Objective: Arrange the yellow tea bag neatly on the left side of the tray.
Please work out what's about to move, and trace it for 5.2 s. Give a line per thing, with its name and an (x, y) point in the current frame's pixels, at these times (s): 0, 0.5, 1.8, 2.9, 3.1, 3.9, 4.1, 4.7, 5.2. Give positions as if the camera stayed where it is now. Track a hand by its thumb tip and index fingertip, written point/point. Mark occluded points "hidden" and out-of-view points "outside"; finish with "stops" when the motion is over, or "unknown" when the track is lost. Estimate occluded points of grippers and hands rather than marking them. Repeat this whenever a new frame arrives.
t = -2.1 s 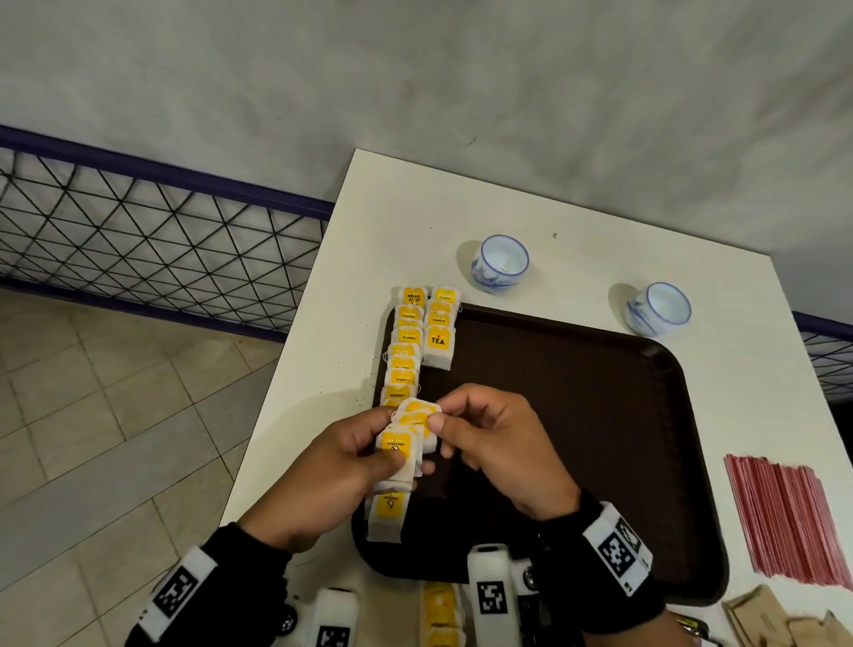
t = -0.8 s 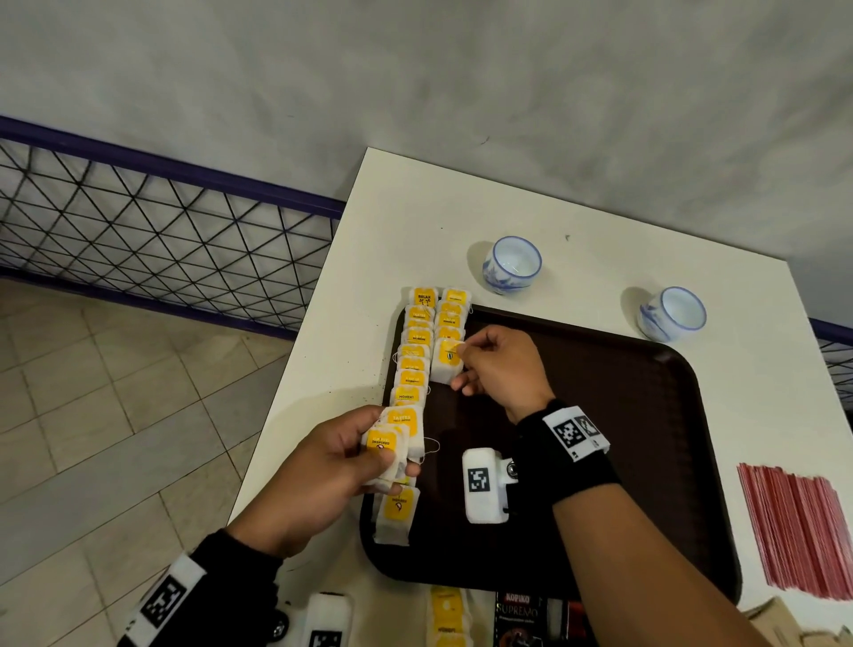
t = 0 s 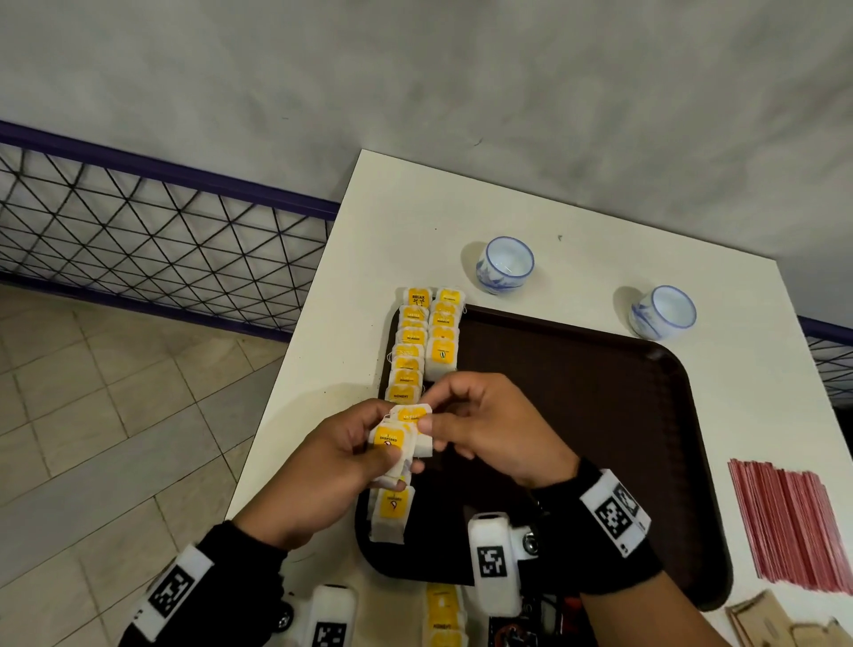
yellow tea bag: (414, 423) (456, 385) (437, 370) stops
yellow tea bag: (389, 446) (381, 445) (384, 440) (418, 435) (458, 408) (437, 384) (437, 382) stops
yellow tea bag: hidden hidden hidden (387, 413) (367, 412) (365, 421) (370, 424) (411, 423) (452, 412)
left hand: (392, 451)/(415, 421) (379, 450)/(402, 423) (373, 451)/(403, 414) (384, 416)/(401, 412) (361, 411)/(376, 404) (353, 421)/(371, 410) (356, 425)/(374, 411) (403, 430)/(403, 395) (385, 434)/(391, 413)
right hand: (420, 420)/(421, 412) (464, 382)/(468, 380) (447, 365)/(457, 366) (430, 426)/(435, 425) (472, 403)/(475, 403) (445, 375)/(452, 376) (443, 371)/(454, 370) (420, 416)/(420, 410) (460, 403)/(461, 402)

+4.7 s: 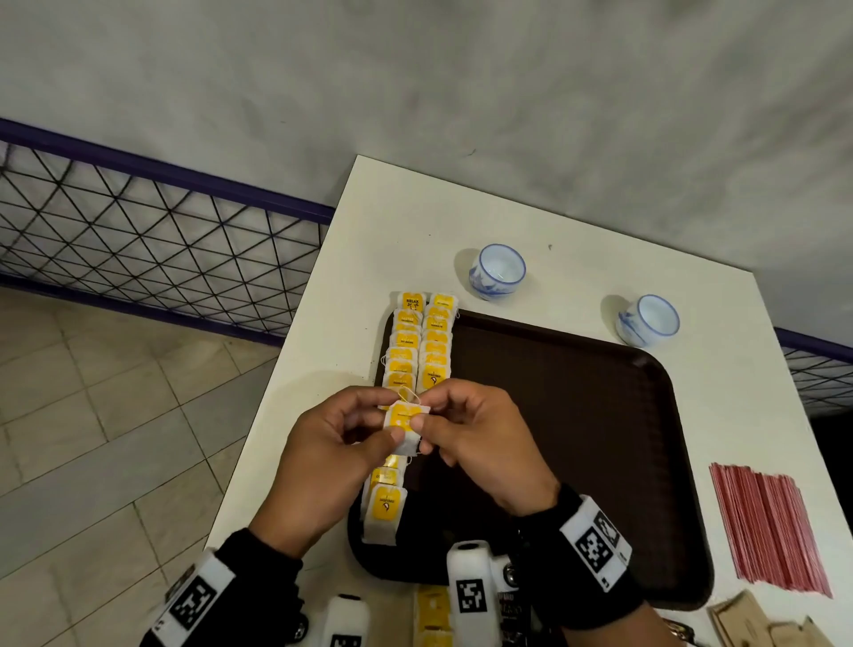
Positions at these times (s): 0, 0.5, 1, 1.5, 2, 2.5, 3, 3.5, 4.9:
yellow tea bag: (405, 424) (446, 414) (430, 400) stops
yellow tea bag: hidden hidden hidden outside outside outside outside outside (441, 582)
left hand: (397, 431)/(398, 397) (379, 436)/(385, 415) (358, 554)/(369, 533) (419, 640)/(423, 610) (426, 642)/(430, 604) outside outside outside (459, 584)/(458, 544)
right hand: (414, 418)/(414, 411) (453, 406)/(454, 404) (436, 395)/(449, 385) (510, 584)/(515, 572) (518, 602)/(524, 595) (529, 627)/(535, 622) (522, 626)/(525, 617) outside (448, 618)/(454, 582)

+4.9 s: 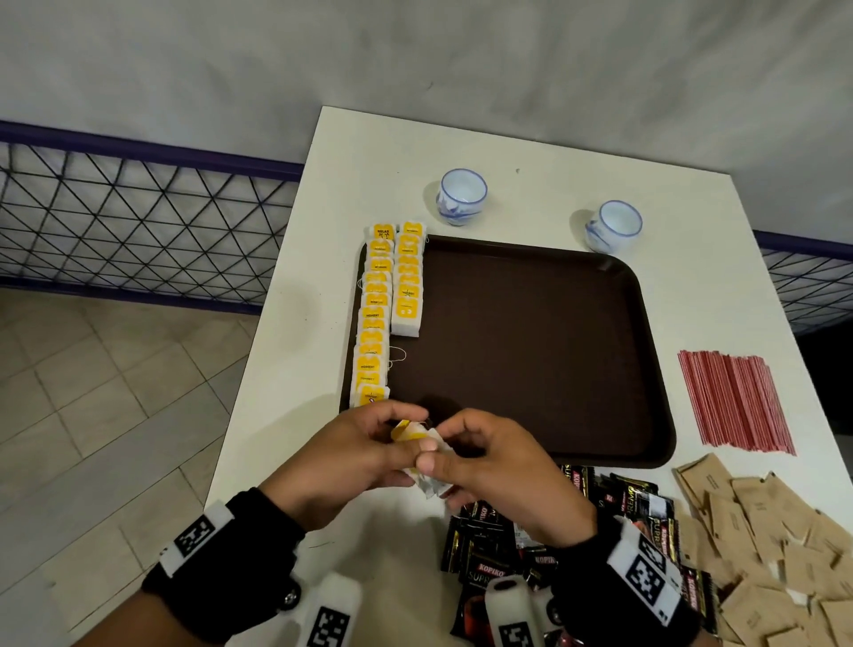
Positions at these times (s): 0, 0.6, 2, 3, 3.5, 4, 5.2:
yellow tea bag: (420, 447) (418, 398) (435, 350) (401, 329) (396, 323) (396, 316) (396, 316)
yellow tea bag marked TEA: hidden hidden (392, 439) (388, 437) (393, 422) (415, 405) (450, 348)
left hand: (430, 439)/(432, 415) (429, 393)/(451, 390) (405, 451)/(412, 413) (403, 453)/(408, 414) (394, 452)/(410, 395) (413, 415)/(421, 374) (379, 419)/(381, 367)
right hand: (419, 460)/(428, 442) (421, 422)/(434, 410) (446, 344)/(449, 340) (410, 323)/(415, 318) (411, 322)/(420, 319) (420, 404)/(428, 399) (462, 346)/(471, 343)

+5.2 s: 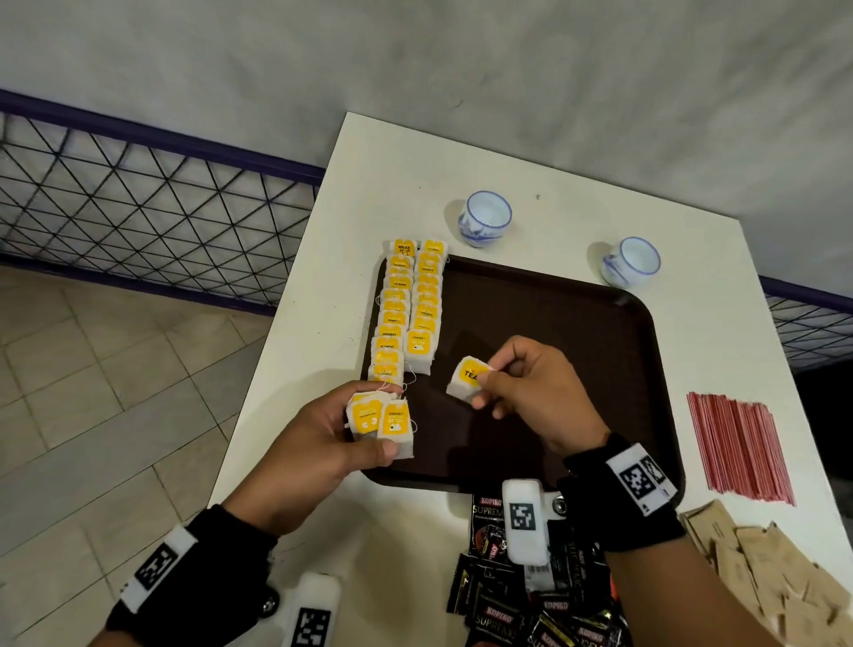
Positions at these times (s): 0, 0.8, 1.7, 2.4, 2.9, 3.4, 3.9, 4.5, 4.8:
yellow tea bag marked TEA: (471, 379) (416, 369) (414, 365) (417, 360) (417, 360) (417, 360) (417, 360) hidden hidden
yellow tea bag: (396, 426) (389, 430) (399, 426) (411, 416) (434, 395) (423, 389) (416, 380) (416, 373) (416, 373)
yellow tea bag: (368, 415) (358, 418) (368, 416) (378, 406) (366, 407) (362, 410) (367, 412) (388, 413) (404, 412)
left hand: (394, 451)/(399, 395) (388, 457)/(394, 399) (394, 453)/(398, 400) (400, 446)/(401, 389) (385, 430)/(388, 390) (380, 431)/(384, 393) (381, 441)/(391, 396) (390, 439)/(398, 391) (383, 418)/(392, 383)
right hand: (481, 377)/(492, 375) (422, 364)/(430, 358) (405, 380)/(417, 371) (411, 425)/(415, 404) (439, 393)/(442, 387) (427, 384)/(433, 382) (421, 373)/(429, 370) (398, 416)/(404, 402) (411, 414)/(415, 398)

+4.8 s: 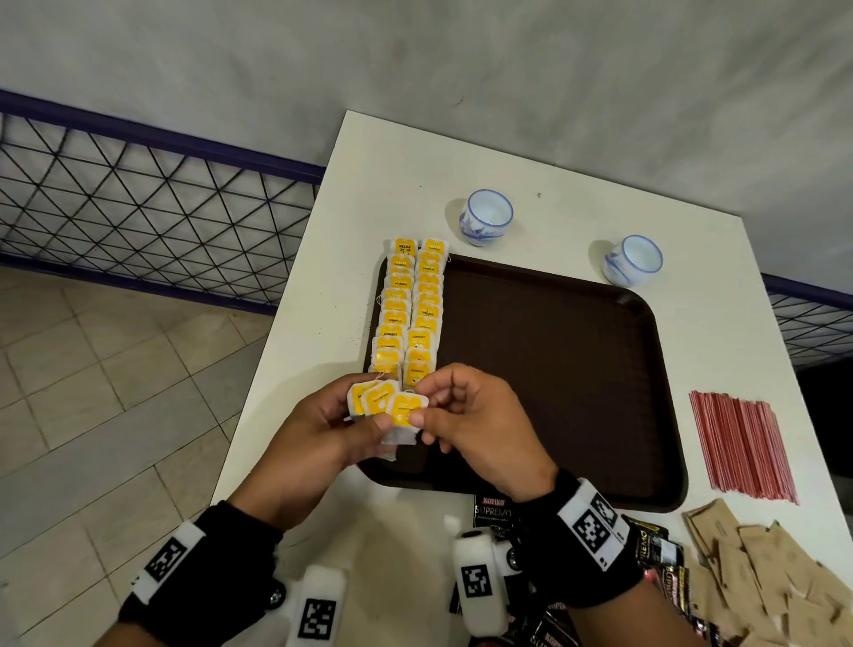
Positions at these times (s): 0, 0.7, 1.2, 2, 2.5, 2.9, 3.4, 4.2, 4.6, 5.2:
yellow tea bag: (407, 414) (436, 409) (420, 399) (418, 395) (418, 381) (418, 381) (418, 381) hidden hidden hidden
yellow tea bag: (378, 398) (366, 400) (366, 405) (373, 418) (405, 409) (409, 409) (429, 423) (419, 408) (418, 400) (418, 400)
yellow tea bag: (359, 399) (343, 400) (344, 406) (355, 418) (378, 406) (372, 404) (364, 409) (379, 425) (405, 430) (445, 395)
left hand: (385, 419)/(394, 383) (366, 409)/(377, 384) (368, 413)/(380, 390) (375, 424)/(389, 401) (386, 415)/(398, 388) (380, 410)/(394, 388) (373, 413)/(386, 390) (384, 430)/(401, 391) (398, 438)/(416, 373) (380, 423)/(393, 429)
right hand: (413, 415)/(417, 398) (444, 402)/(447, 400) (425, 393)/(430, 392) (424, 387)/(432, 381) (405, 406)/(408, 392) (417, 399)/(423, 399) (434, 409)/(442, 410) (417, 386)/(427, 389) (404, 431)/(408, 418) (453, 385)/(463, 384)

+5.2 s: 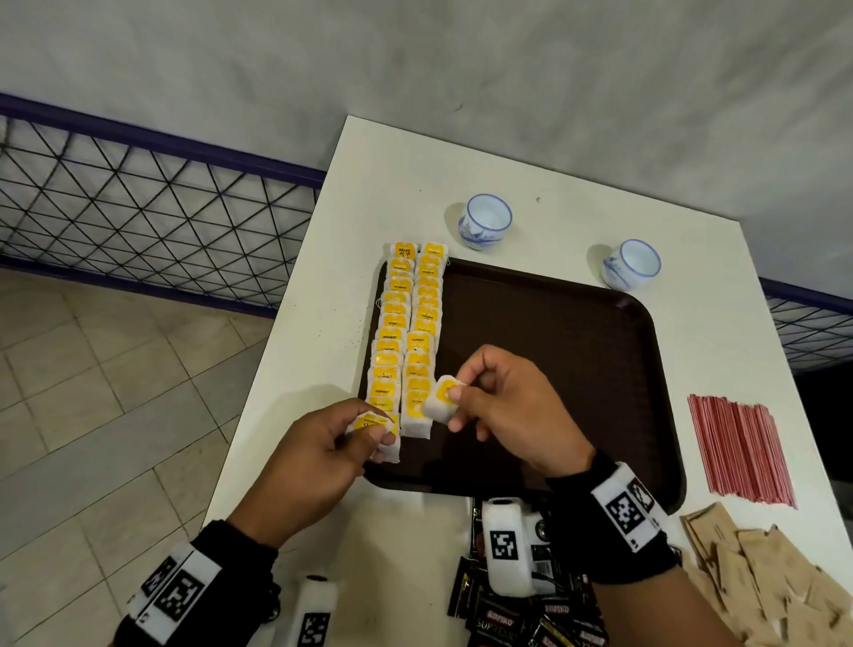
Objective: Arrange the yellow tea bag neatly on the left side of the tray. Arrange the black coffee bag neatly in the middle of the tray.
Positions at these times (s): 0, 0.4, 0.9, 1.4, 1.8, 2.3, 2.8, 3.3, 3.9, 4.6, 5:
yellow tea bag: (444, 398) (425, 438) (417, 427) (420, 419) (420, 419) (420, 419) hidden hidden hidden hidden hidden
yellow tea bag: (372, 426) (366, 419) (384, 440) (408, 449) (425, 450) stops
bunch of black coffee bags: (490, 607) (490, 607) (490, 607) (490, 607) (490, 607) (490, 607) (490, 607) (524, 640) (528, 638) (503, 613) (466, 569)
left hand: (379, 425)/(392, 432) (363, 413)/(384, 412) (383, 435)/(396, 424) (399, 444)/(416, 429) (419, 442)/(429, 431) (428, 461)/(430, 453) (476, 552)/(474, 532) outside/(515, 544) outside/(518, 529) outside/(486, 606) (460, 614)/(467, 577)
right hand: (451, 388)/(462, 387) (426, 422)/(433, 422) (417, 416)/(426, 413) (432, 406)/(443, 402) (489, 426)/(498, 425) (516, 435)/(523, 435) (542, 515)/(532, 494) (545, 509)/(535, 500) (546, 506)/(538, 498) (545, 504)/(538, 493) (557, 486)/(550, 479)

